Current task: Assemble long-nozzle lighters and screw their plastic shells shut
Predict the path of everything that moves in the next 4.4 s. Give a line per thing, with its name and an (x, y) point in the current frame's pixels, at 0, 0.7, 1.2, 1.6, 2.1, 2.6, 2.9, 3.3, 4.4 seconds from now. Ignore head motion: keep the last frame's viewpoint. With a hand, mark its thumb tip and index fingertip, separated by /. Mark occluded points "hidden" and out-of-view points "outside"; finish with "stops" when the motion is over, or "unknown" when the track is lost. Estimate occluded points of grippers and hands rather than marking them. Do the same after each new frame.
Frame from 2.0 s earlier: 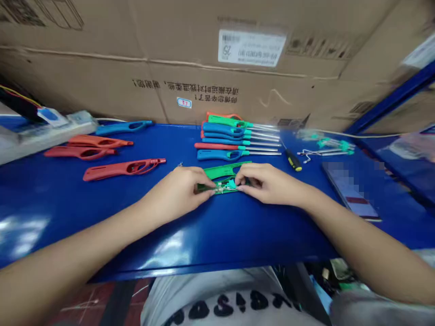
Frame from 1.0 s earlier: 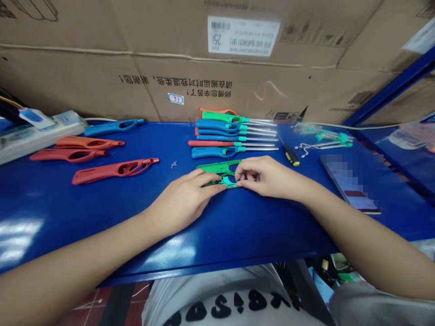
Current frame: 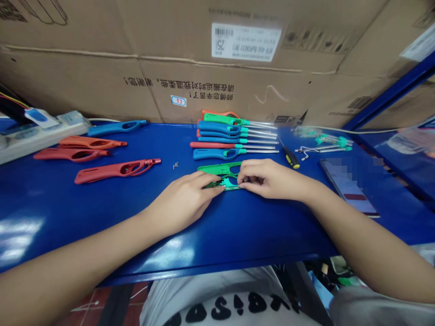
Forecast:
green long-nozzle lighter: (230, 185) (226, 186) (224, 184) (224, 185) (224, 186) (223, 181) (224, 179) (226, 164) (224, 183)
green shell cover half: (220, 169) (224, 167) (223, 179) (222, 182) (223, 182) hidden hidden hidden hidden
left hand: (213, 193)/(226, 190) (211, 179)/(217, 164) (212, 189)/(214, 181) (212, 191)/(212, 183) (210, 191)/(212, 184) (210, 188)/(213, 179) (213, 185)/(212, 181) (213, 175)/(214, 166) (221, 194)/(217, 188)
right hand: (244, 185)/(240, 188) (242, 166)/(244, 167) (234, 189)/(228, 174) (232, 192)/(227, 178) (232, 191)/(227, 177) (235, 185)/(232, 177) (237, 183)/(236, 178) (246, 169)/(247, 165) (235, 186)/(229, 184)

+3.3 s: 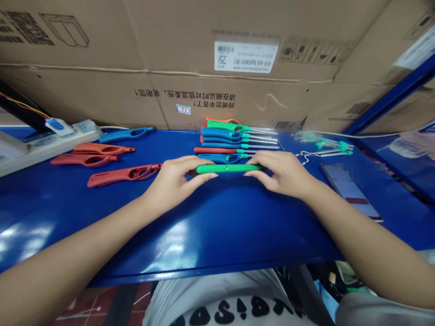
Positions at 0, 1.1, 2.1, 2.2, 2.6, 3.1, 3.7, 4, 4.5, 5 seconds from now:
green long-nozzle lighter: (228, 168) (226, 186) (218, 177) (219, 177) (226, 185) (227, 185) (234, 194) (241, 194) (234, 195) (223, 201)
black and yellow screwdriver: (290, 162) (290, 162) (290, 162) (290, 162) (290, 162) (290, 162) (290, 162) (288, 156) (254, 146) (196, 178)
left hand: (216, 178)/(216, 170) (224, 197)/(220, 191) (215, 183)/(212, 177) (215, 184)/(213, 177) (222, 193)/(222, 181) (225, 194)/(220, 202) (224, 203)/(227, 182) (216, 200)/(219, 189) (209, 203)/(214, 196) (211, 210)/(212, 207)
right hand: (247, 173)/(248, 169) (237, 189)/(231, 187) (264, 166)/(262, 159) (263, 165)/(261, 164) (238, 185)/(233, 177) (243, 183)/(239, 181) (252, 196)/(260, 195) (280, 158)/(290, 156) (260, 147)/(256, 141) (206, 175)/(201, 172)

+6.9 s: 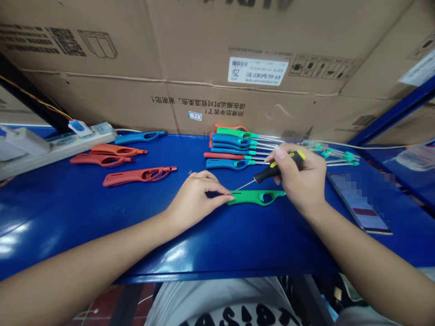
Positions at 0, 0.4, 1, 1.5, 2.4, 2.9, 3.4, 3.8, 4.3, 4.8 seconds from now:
black and yellow screwdriver: (273, 169) (263, 167) (260, 162) (250, 166) (239, 168) (240, 165) (243, 175) (244, 167) (250, 167) (245, 164)
left hand: (234, 199)/(233, 197) (239, 206)/(235, 204) (234, 207)/(238, 188) (233, 205)/(236, 194) (235, 207)/(234, 200) stops
right hand: (271, 148)/(270, 163) (250, 182)/(255, 140) (249, 173)/(261, 134) (245, 181)/(245, 143) (241, 157)/(230, 141) (236, 167)/(224, 143) (251, 169)/(225, 151) (255, 160)/(231, 147) (237, 168)/(233, 148) (250, 158)/(232, 141)

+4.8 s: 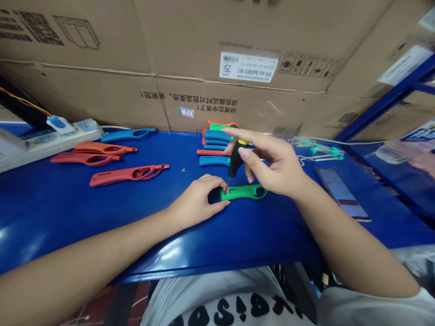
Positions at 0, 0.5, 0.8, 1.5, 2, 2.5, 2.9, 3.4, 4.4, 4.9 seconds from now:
green long-nozzle lighter: (247, 192) (247, 192) (247, 192) (247, 192) (246, 193) (245, 195) (233, 191) (234, 159) (235, 123) (235, 123)
black and yellow screwdriver: (237, 158) (241, 160) (238, 162) (235, 159) (239, 166) (232, 171) (296, 124) (305, 148) (291, 161) (294, 163)
blue shell half: (128, 135) (128, 135) (128, 135) (128, 135) (128, 135) (128, 135) (128, 135) (128, 135) (128, 135) (143, 127)
left hand: (228, 202)/(228, 196) (230, 203)/(232, 197) (231, 203)/(232, 196) (230, 202)/(232, 197) (229, 202)/(232, 196) (229, 202)/(231, 195) (212, 201)/(222, 181) (217, 163)/(222, 156) (198, 123)/(199, 120) (151, 133)/(145, 126)
right hand: (241, 153)/(224, 137) (235, 158)/(226, 143) (238, 157)/(226, 141) (242, 155)/(221, 135) (231, 170)/(222, 159) (227, 172)/(217, 162) (289, 121)/(292, 114) (298, 152)/(297, 144) (281, 155)/(285, 148) (281, 146)/(278, 142)

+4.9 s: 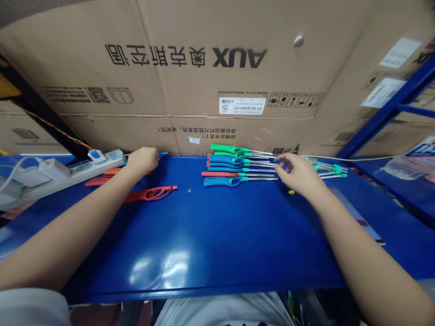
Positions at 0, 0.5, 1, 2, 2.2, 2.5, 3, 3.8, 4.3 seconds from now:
blue shell half: (159, 156) (241, 211) (224, 207) (241, 220) (243, 217) (242, 215) stops
blue shell half: hidden hidden (222, 216) (235, 200) stops
metal nozzle tube with teal collar: (323, 176) (323, 176) (323, 176) (323, 176) (323, 176) (316, 176) (311, 176) (325, 162) (309, 173)
left hand: (165, 159)/(161, 153) (233, 224)/(232, 224) (218, 214)/(220, 200) (224, 205)/(227, 191) (235, 230)/(238, 208) (229, 221)/(235, 214) (228, 221)/(230, 215) stops
right hand: (277, 166)/(274, 163) (243, 222)/(235, 212) (245, 219)/(242, 213) (255, 211)/(268, 212) (265, 183)/(273, 187) (314, 177)/(319, 173) (312, 172)/(317, 169) (322, 164)/(323, 162) (302, 175)/(308, 179)

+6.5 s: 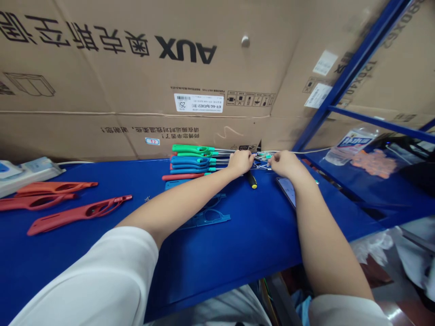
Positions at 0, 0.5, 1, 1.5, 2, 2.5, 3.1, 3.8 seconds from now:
metal nozzle tube with teal collar: (270, 161) (269, 162) hidden hidden hidden (278, 173) stops
igniter with white wires: (261, 157) (261, 157) (262, 159) (262, 160) (250, 160) (205, 205) (205, 216) (205, 217)
right hand: (270, 162)/(269, 167) (267, 161)/(267, 166) (267, 163)/(266, 167) (265, 161)/(264, 167) (257, 157)/(255, 163) (223, 204)/(222, 201) (223, 217)/(225, 216) (224, 220)/(226, 217)

